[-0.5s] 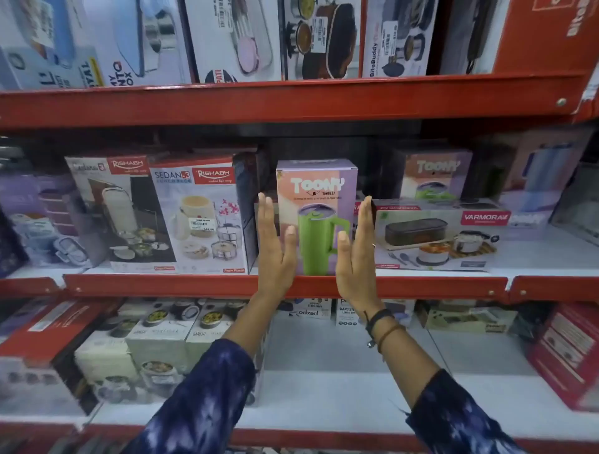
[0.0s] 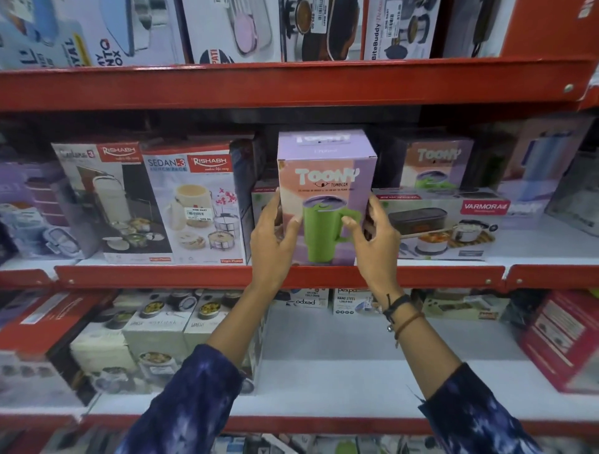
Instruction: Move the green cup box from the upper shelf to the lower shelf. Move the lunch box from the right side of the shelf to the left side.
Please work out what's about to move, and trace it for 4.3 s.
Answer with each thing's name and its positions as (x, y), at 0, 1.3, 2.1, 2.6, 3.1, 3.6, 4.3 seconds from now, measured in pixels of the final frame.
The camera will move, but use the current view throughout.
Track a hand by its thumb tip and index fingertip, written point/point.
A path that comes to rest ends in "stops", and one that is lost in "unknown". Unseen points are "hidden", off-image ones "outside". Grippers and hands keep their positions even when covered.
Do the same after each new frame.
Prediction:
purple Toony green tumbler box: (325, 198) (375, 345) (370, 353) stops
white Varmora lunch box carton: (440, 226) (440, 226) (440, 226) (442, 223) (416, 236) (376, 296) (331, 224)
left hand: (297, 215)/(284, 191) (348, 365)/(340, 339) (393, 258)/(382, 238) (400, 224)/(384, 217) (338, 242)/(325, 226) (306, 299)/(297, 276) (293, 242)/(265, 209)
right hand: (345, 217)/(367, 192) (392, 365)/(403, 342) (475, 250)/(485, 234) (483, 230)/(501, 222) (493, 251)/(501, 231) (449, 306)/(450, 284) (390, 233)/(403, 218)

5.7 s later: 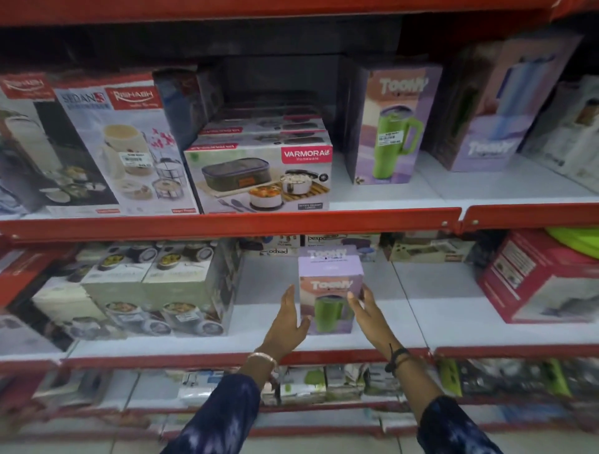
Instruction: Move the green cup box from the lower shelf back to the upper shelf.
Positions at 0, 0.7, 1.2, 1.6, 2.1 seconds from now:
purple Toony green tumbler box: (328, 292) (352, 260) (355, 273) (416, 172) (416, 134)
left hand: (310, 317)/(294, 286) (316, 271)/(308, 248) (322, 264)/(312, 246) (367, 186)/(355, 164) (382, 147)/(370, 125)
right hand: (347, 294)/(354, 278) (393, 263)/(385, 242) (398, 262)/(387, 245) (439, 190)/(459, 155) (435, 149)/(458, 115)

